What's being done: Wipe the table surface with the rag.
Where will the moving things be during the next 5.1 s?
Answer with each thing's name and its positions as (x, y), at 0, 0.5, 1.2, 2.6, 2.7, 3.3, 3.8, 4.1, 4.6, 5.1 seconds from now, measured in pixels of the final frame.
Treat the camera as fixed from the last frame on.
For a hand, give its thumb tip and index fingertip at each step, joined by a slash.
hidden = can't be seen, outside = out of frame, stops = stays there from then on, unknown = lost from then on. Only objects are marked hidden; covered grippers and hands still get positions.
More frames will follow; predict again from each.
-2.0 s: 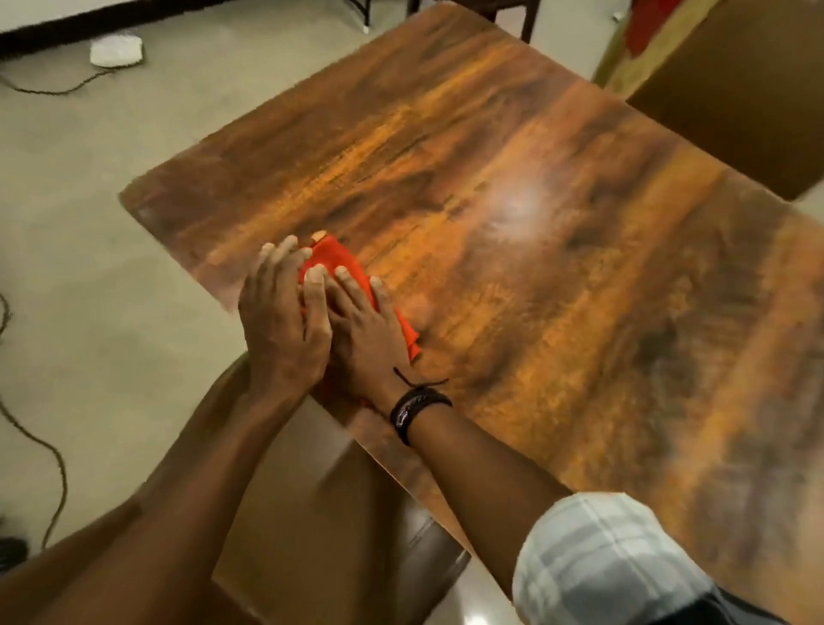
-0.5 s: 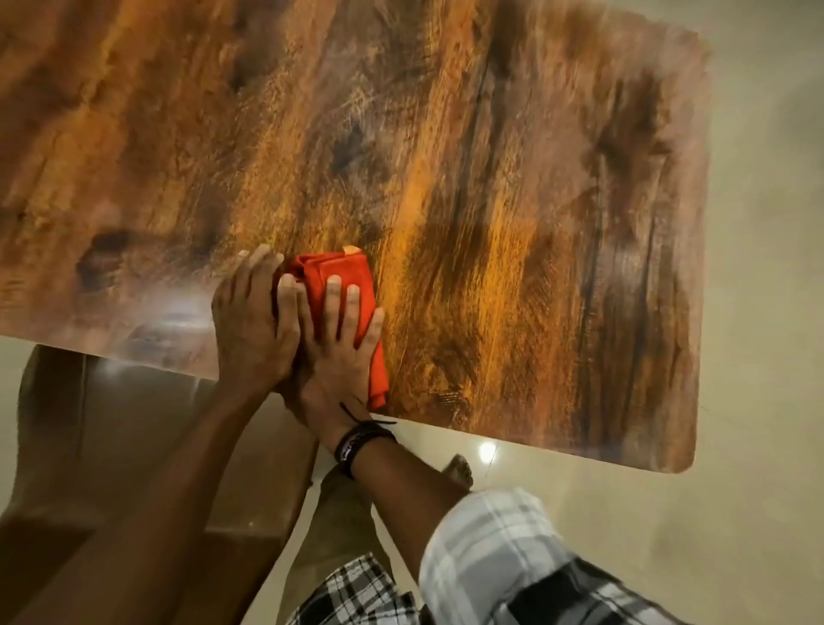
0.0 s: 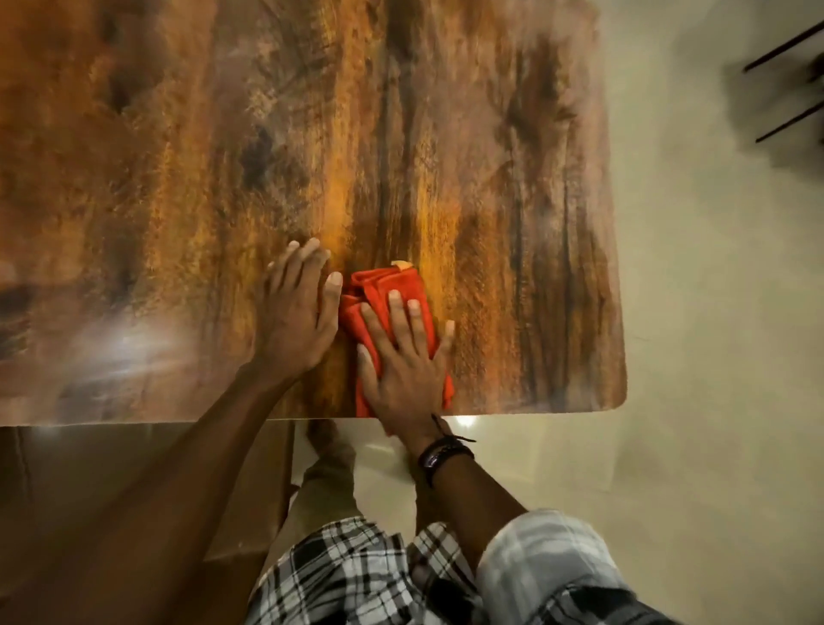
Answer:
red rag: (397, 332) (607, 309) (581, 38) (494, 184) (519, 223) (280, 178) (435, 100) (435, 68) outside (509, 4)
left hand: (330, 274)/(324, 252) (449, 210)/(433, 184) (447, 151)/(415, 123) (445, 153)/(424, 130) (425, 185)/(409, 159) (242, 184)/(230, 161) (259, 104)/(229, 74) (274, 104)/(236, 63) (268, 105)/(241, 71) (271, 103)/(245, 74)
right hand: (364, 347)/(375, 303) (585, 308)/(594, 279) (562, 27)/(574, 2) (466, 183)/(469, 147) (496, 229)/(496, 191) (238, 190)/(238, 140) (413, 91)/(425, 61) (403, 47)/(425, 15) outside outside

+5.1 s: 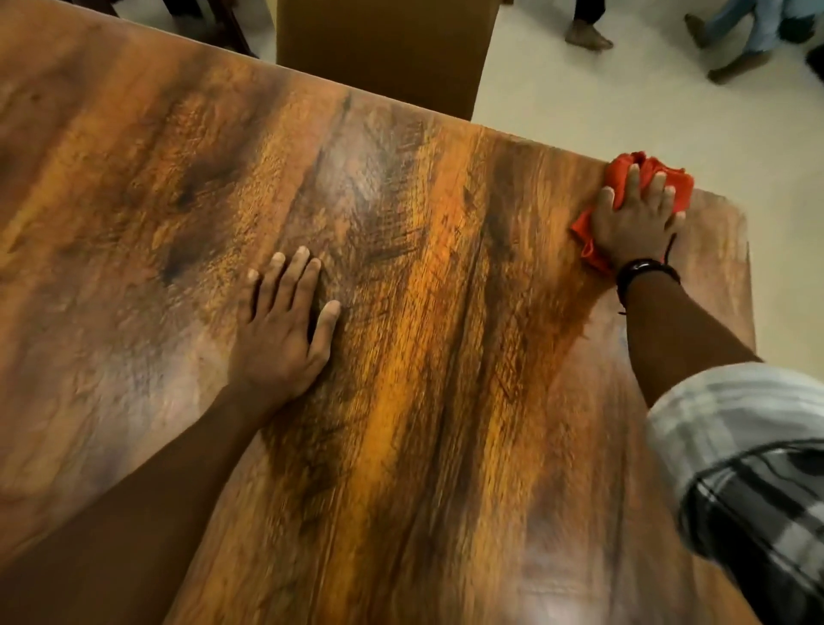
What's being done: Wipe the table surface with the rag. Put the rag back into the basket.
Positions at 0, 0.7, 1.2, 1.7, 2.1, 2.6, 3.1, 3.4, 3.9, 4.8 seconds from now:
red rag: (635, 209) (343, 484) outside outside outside hidden hidden hidden hidden hidden
left hand: (332, 305)/(314, 260) (227, 487)/(243, 447) outside outside outside unknown
right hand: (609, 191)/(639, 169) (297, 492)/(306, 429) outside outside outside unknown

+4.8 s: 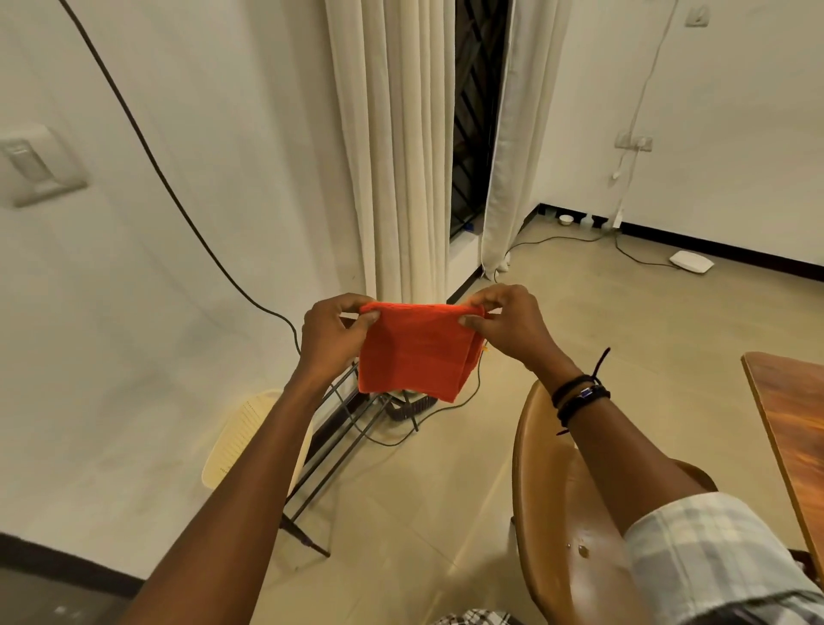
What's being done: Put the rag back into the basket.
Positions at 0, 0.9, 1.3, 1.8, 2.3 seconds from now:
red rag: (417, 349) (331, 367) (236, 382) (208, 411) (250, 413)
left hand: (376, 311)/(379, 300) (286, 340)/(284, 330) (195, 367)/(197, 363) (183, 388)/(180, 389) (224, 428)/(227, 422)
right hand: (463, 319)/(462, 313) (368, 344)/(366, 341) (265, 373)/(266, 368) (239, 400)/(238, 401) (268, 426)/(265, 420)

